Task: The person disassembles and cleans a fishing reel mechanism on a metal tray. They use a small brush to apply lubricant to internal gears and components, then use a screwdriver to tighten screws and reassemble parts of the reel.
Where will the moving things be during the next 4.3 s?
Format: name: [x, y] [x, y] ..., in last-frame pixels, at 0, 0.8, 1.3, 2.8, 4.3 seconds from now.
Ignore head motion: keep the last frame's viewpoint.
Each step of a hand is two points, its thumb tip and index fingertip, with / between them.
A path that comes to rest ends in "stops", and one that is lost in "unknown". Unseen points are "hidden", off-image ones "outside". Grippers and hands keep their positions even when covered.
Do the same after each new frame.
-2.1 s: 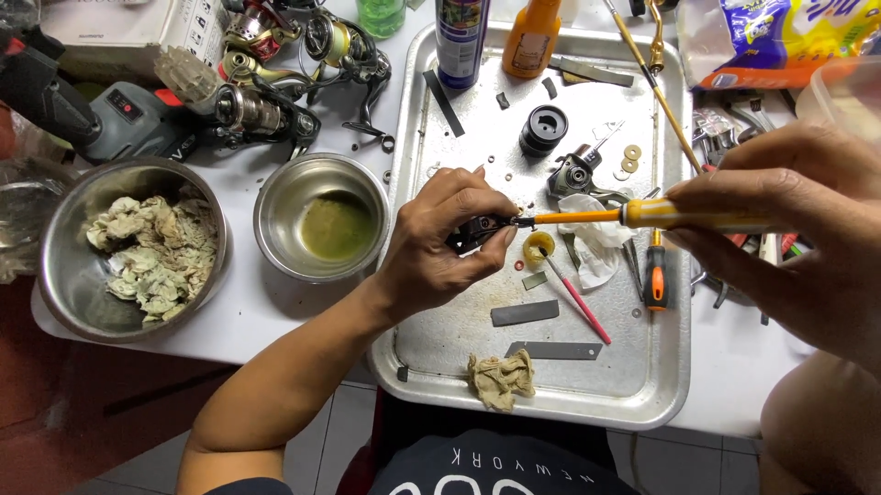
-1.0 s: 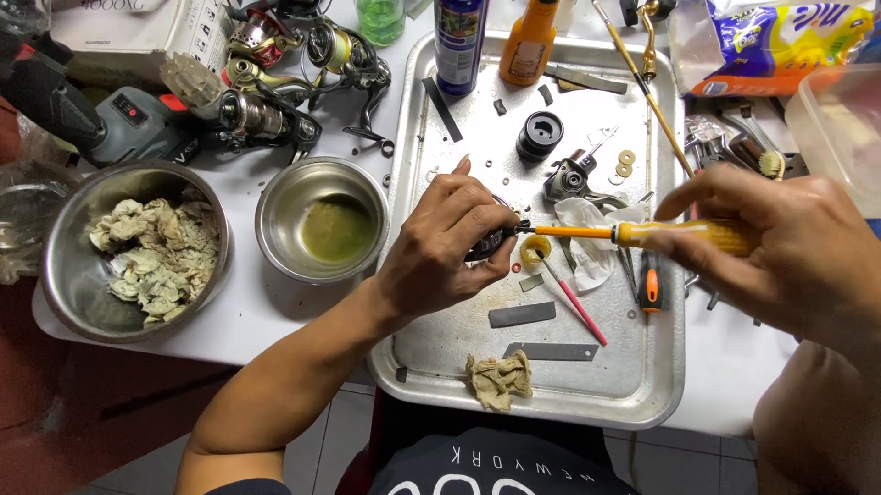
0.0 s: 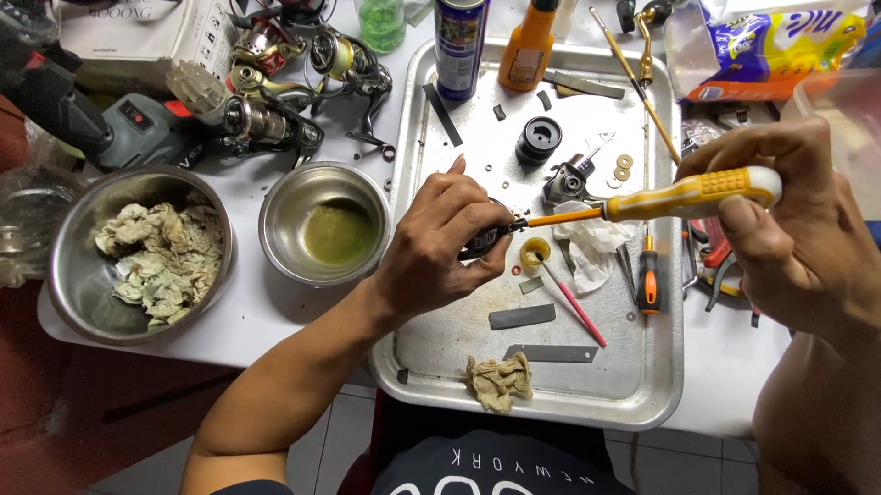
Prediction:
yellow-handled screwdriver: [644, 206] [645, 215] [638, 214] [632, 208] [629, 217]
left hand: [508, 231]/[504, 220] [507, 232]/[505, 220] [505, 230]/[500, 219] [498, 220]/[496, 210] [490, 217]/[488, 206]
right hand: [731, 195]/[721, 154] [737, 200]/[717, 194] [726, 213]/[725, 173] [715, 196]/[739, 221] [702, 218]/[714, 212]

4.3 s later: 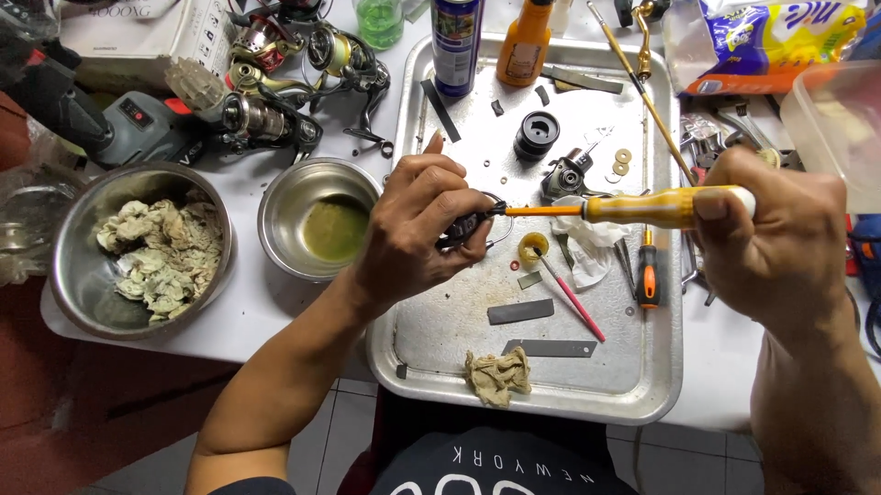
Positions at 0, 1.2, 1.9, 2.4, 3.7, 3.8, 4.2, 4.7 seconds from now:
yellow-handled screwdriver: [625, 209] [624, 210] [620, 207] [619, 210] [619, 250] [619, 251] [646, 236] [580, 273]
black fishing reel rotor: [465, 226] [468, 229] [464, 228] [465, 224] [479, 244] [480, 244] [471, 225] [440, 219]
left hand: [486, 210]/[483, 199] [492, 216]/[488, 205] [492, 218]/[487, 206] [492, 212]/[485, 203] [504, 235]/[499, 225] [507, 236]/[500, 225] [503, 225]/[489, 204] [475, 235]/[454, 190]
right hand: [697, 209]/[711, 203] [696, 214]/[714, 191] [703, 208]/[701, 177] [692, 217]/[689, 192] [611, 272]/[618, 240] [613, 273]/[619, 240] [635, 265]/[640, 230] [580, 290]/[586, 269]

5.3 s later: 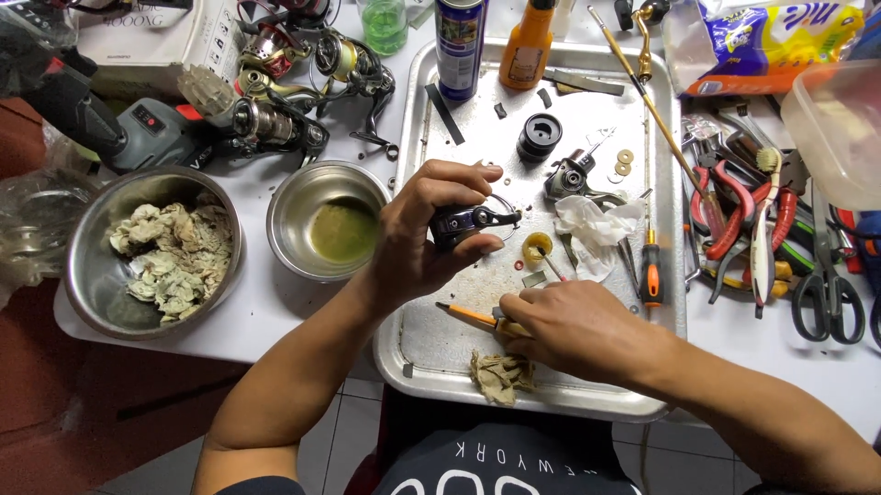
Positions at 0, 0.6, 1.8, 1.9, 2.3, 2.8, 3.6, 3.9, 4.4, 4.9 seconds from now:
yellow-handled screwdriver: [509, 327] [518, 296] [518, 296] [518, 296] [518, 296] [518, 296] [511, 294] [580, 244] [613, 240] [613, 236]
black fishing reel rotor: [460, 224] [489, 262] [490, 230] [487, 227] [486, 228] [487, 232] [455, 209] [438, 197] [449, 207] [467, 245]
left hand: [501, 246]/[482, 201] [522, 299]/[498, 239] [516, 285]/[521, 187] [513, 277]/[518, 191] [506, 260]/[504, 216] [510, 273]/[520, 217] [436, 175]/[492, 158] [414, 165]/[450, 162] [439, 168]/[459, 175] [485, 240]/[507, 223]
right hand: [517, 347]/[515, 317] [536, 279]/[535, 224] [554, 265]/[546, 231] [558, 260]/[552, 225] [570, 250]/[555, 238] [563, 256]/[551, 274] [554, 308]/[545, 283] [606, 279]/[602, 245] [636, 256]/[640, 223] [632, 257]/[633, 223]

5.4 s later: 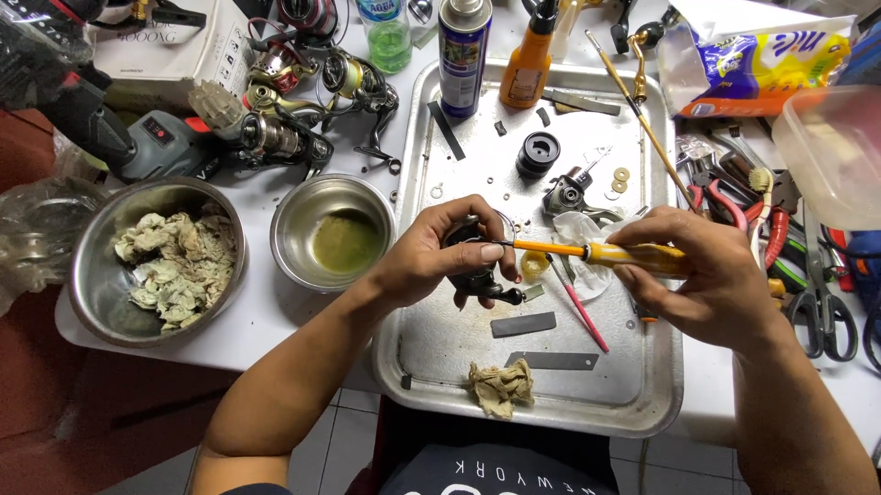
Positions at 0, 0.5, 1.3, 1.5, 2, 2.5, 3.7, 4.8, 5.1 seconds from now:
yellow-handled screwdriver: [600, 254] [610, 244] [609, 253] [606, 254] [605, 256] [597, 257] [589, 275] [588, 287] [591, 285]
black fishing reel rotor: [472, 261] [418, 231] [445, 225] [450, 229] [449, 230] [451, 231] [458, 226] [463, 233] [466, 233]
left hand: [496, 253]/[497, 241] [450, 228]/[441, 233] [452, 198]/[464, 199] [454, 208]/[470, 205] [456, 209]/[471, 206] [463, 229]/[476, 185] [494, 245]/[478, 186] [501, 257]/[487, 211] [504, 258]/[488, 212]
right hand: [620, 272]/[619, 241] [630, 264]/[629, 234] [624, 271]/[636, 243] [622, 272]/[634, 243] [622, 272]/[633, 245] [616, 274]/[626, 242] [583, 313]/[590, 274] [583, 287]/[581, 302] [578, 309]/[592, 290]

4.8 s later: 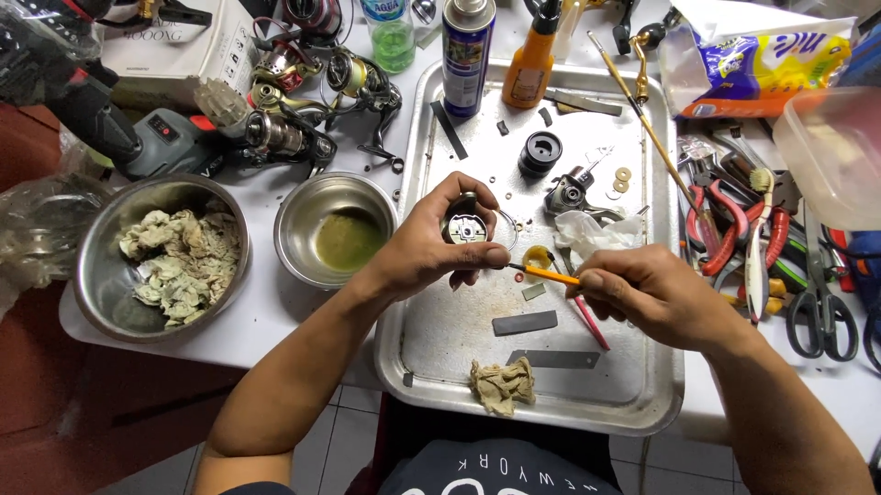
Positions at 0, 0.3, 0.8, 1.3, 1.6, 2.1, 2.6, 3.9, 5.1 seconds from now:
yellow-handled screwdriver: [589, 285] [592, 282] [592, 286] [573, 294] [533, 333] [535, 341] stops
black fishing reel rotor: [465, 230] [468, 230] [468, 231] [464, 210] [477, 218] [506, 258] [511, 262] [511, 261] [514, 269]
left hand: [503, 254]/[489, 208] [506, 254]/[490, 209] [505, 254]/[492, 211] [462, 224]/[477, 180] [491, 242]/[496, 171] [522, 296]/[534, 222] [528, 300]/[543, 243] [534, 297]/[541, 246] [538, 302]/[541, 250]
right hand: [584, 284]/[582, 299] [578, 306]/[593, 287] [581, 302]/[579, 295] [561, 298]/[565, 299] [531, 342]/[541, 324] [566, 283]/[557, 265] [567, 285]/[558, 277] [568, 295]/[565, 260] [560, 259]/[544, 273]

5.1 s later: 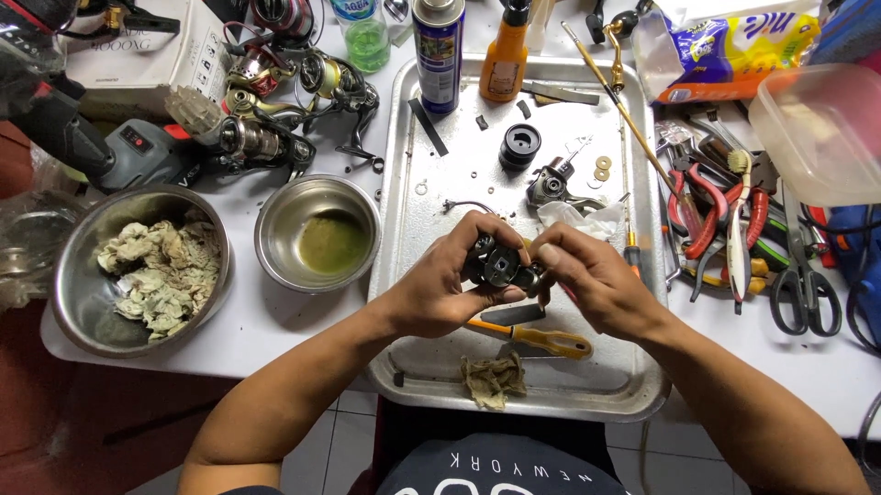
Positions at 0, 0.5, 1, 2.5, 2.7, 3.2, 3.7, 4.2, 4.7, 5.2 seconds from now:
black fishing reel rotor: [496, 264] [488, 256] [492, 258] [492, 264] [489, 260] [494, 269] [478, 237] [459, 234] [457, 236] [449, 227]
small pink-handled brush: [569, 293] [569, 293] [569, 293] [569, 293] [569, 293] [569, 293] [569, 293] [566, 282] [583, 261] [580, 259]
left hand: [520, 296]/[520, 244] [517, 289]/[515, 238] [515, 285]/[512, 236] [520, 291]/[517, 241] [520, 291]/[514, 240] [521, 299]/[521, 247] [509, 269]/[498, 211] [489, 249]/[469, 197] [487, 253]/[454, 213] [485, 246]/[451, 211]
right hand: [541, 252]/[527, 267] [571, 232]/[535, 257] [546, 250]/[533, 261] [584, 245]/[555, 266] [547, 261]/[539, 274] [558, 234]/[531, 277] [588, 227]/[589, 227] [556, 288]/[579, 280] [582, 277]/[588, 271] [566, 264]/[551, 254]

